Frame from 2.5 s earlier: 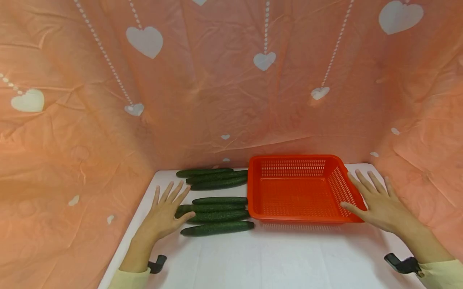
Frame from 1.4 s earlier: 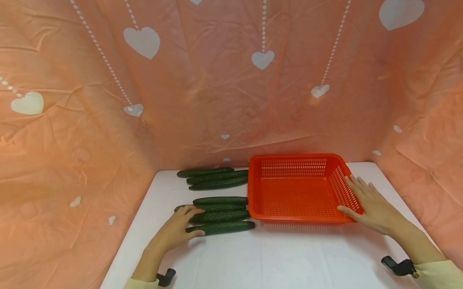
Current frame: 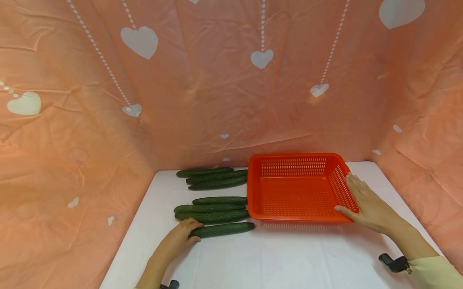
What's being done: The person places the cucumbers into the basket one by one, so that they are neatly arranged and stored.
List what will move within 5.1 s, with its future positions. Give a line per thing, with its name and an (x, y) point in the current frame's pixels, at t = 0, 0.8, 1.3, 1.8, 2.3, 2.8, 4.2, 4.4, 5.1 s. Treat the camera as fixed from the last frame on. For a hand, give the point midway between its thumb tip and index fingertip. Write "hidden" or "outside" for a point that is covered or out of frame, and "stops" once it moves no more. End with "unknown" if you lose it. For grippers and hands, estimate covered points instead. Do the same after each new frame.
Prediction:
dark green cucumber: (218, 230) (210, 210) (230, 189) (270, 190) (300, 199) (304, 205) (299, 187) stops
left hand: (200, 234) (187, 212) (208, 196) (247, 193) (276, 198) (285, 204) (211, 207) (203, 213) (197, 221)

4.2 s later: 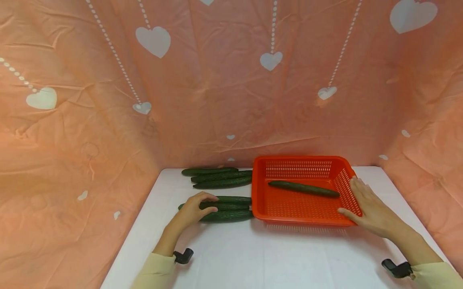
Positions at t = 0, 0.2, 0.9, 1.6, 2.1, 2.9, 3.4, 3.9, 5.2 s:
dark green cucumber: (218, 217) (218, 217) (218, 217) (220, 219) (215, 211) (226, 191) (258, 192) (293, 194) (302, 211)
left hand: (216, 205) (207, 212) (202, 219) (203, 221) (195, 215) (205, 196) (238, 194) (270, 194) (280, 195)

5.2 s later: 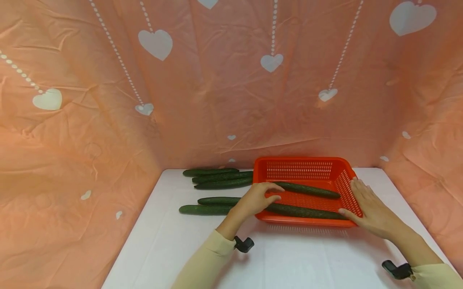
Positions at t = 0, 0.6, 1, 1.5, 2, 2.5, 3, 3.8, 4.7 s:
dark green cucumber: (213, 210) (213, 210) (213, 210) (213, 210) (214, 210) (216, 211) (214, 211) (215, 192) (270, 186)
left hand: (280, 195) (234, 194) (215, 201) (199, 206) (196, 211) (195, 213) (191, 212) (193, 196) (244, 185)

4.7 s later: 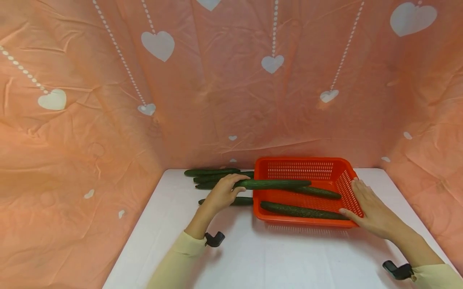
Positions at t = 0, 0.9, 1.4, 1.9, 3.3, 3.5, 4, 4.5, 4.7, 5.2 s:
dark green cucumber: (271, 185) (303, 193) (309, 198) (302, 200) stops
dark green cucumber: (234, 201) (234, 201) (234, 201) (234, 201) (234, 201) (234, 201) (225, 202) (226, 202) (226, 202) (224, 193)
left hand: (245, 184) (278, 189) (287, 194) (286, 193) (221, 195) (218, 198) (215, 201) (214, 202) (214, 201) (207, 195)

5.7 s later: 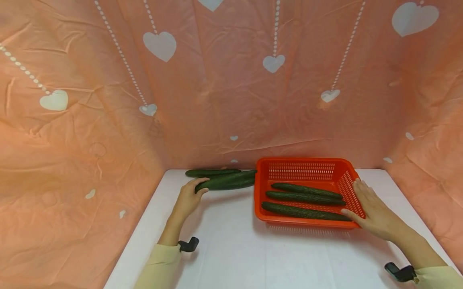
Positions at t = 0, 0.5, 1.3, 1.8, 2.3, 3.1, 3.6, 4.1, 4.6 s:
dark green cucumber: (225, 180) (250, 181) (288, 187) (302, 191) (309, 198) (306, 207) stops
left hand: (207, 184) (230, 182) (265, 186) (280, 189) (289, 193) (268, 182) (239, 180) (220, 183) (215, 185)

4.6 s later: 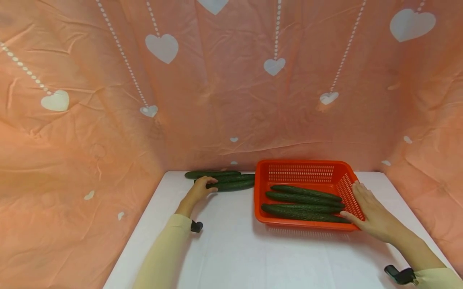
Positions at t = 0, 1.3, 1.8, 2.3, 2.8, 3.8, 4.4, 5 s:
dark green cucumber: (226, 186) (226, 184) (228, 173) (262, 180) (292, 188) (304, 199) stops
left hand: (215, 186) (211, 188) (214, 178) (243, 181) (272, 186) (290, 190) (248, 177) (222, 179)

